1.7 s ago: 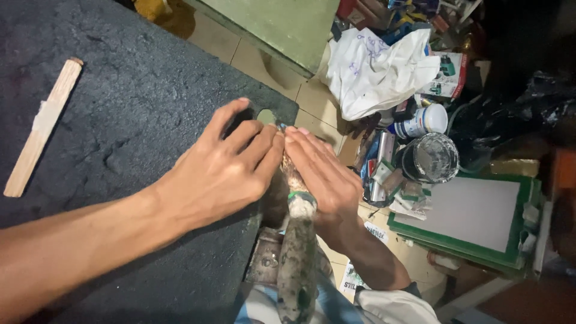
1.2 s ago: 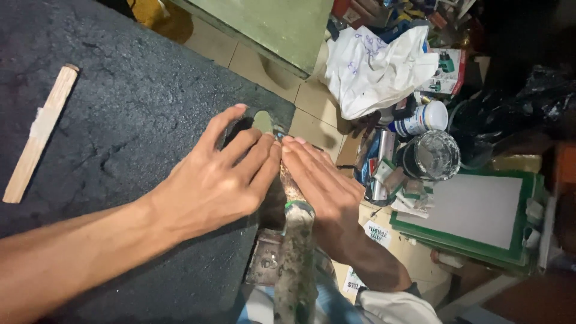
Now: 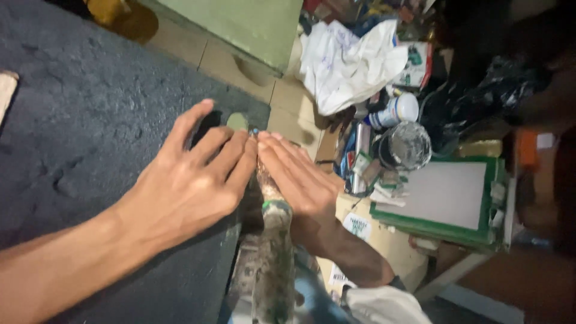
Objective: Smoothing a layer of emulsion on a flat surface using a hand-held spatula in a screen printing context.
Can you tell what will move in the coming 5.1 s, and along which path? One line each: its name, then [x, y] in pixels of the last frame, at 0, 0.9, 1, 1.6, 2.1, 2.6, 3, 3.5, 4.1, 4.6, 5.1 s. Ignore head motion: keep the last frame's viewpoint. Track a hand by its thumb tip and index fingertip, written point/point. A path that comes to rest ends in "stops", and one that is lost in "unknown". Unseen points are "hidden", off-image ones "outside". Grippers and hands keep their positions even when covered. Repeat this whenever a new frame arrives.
paint-stained putty knife: [276, 217] [280, 207] [279, 216] [277, 212] [278, 215] [274, 211] [275, 211] [276, 201] [278, 203] stops
right hand: [275, 177]/[262, 144] [284, 173]/[264, 143] [274, 160]/[263, 145] [265, 190]/[264, 146] [280, 175]/[262, 147] [267, 189]/[259, 143] [274, 199]/[259, 144] [278, 184]/[257, 138] [266, 178]/[261, 140] [267, 192]/[262, 144] [264, 183]/[261, 144]

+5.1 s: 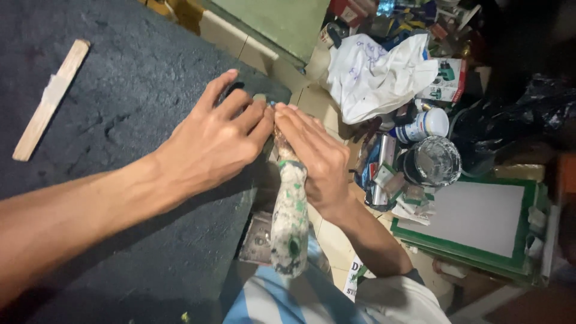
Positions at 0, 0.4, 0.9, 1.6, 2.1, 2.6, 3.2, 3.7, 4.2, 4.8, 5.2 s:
paint-stained putty knife: [292, 176] [292, 175] [293, 169] [295, 172] [297, 166] [297, 165] [298, 167] [297, 162] [306, 155] [380, 147] [388, 150]
left hand: [257, 123]/[268, 110] [256, 119]/[266, 106] [258, 116]/[266, 105] [257, 118]/[266, 107] [255, 117]/[265, 103] [254, 112]/[262, 99] [257, 112]/[262, 105] [253, 109]/[257, 104] [252, 112]/[262, 97] [283, 118]/[237, 78] [270, 88]/[253, 80]
right hand: [277, 150]/[277, 118] [277, 146]/[276, 113] [279, 147]/[276, 111] [282, 144]/[275, 116] [291, 146]/[273, 112] [292, 127]/[272, 106] [291, 139]/[272, 111] [288, 126]/[270, 108] [277, 125]/[270, 104] [333, 112]/[317, 94] [346, 134]/[326, 109]

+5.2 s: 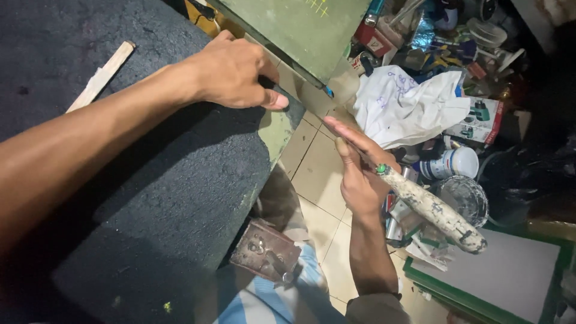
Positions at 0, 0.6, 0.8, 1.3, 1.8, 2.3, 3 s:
paint-stained putty knife: [392, 177] [401, 151] [396, 123] [397, 130] [330, 208] [310, 199] [292, 195]
left hand: [286, 103]/[273, 94] [293, 100]/[237, 98] [284, 105]/[273, 87] [282, 95]/[258, 97] [285, 88]/[275, 81] [287, 152]/[292, 142] [281, 152]/[290, 140]
right hand: [353, 156]/[337, 129] [344, 124]/[377, 102] [339, 111]/[341, 96] [342, 115]/[338, 100] [303, 166]/[303, 148] [307, 167]/[296, 142] [320, 157]/[301, 137]

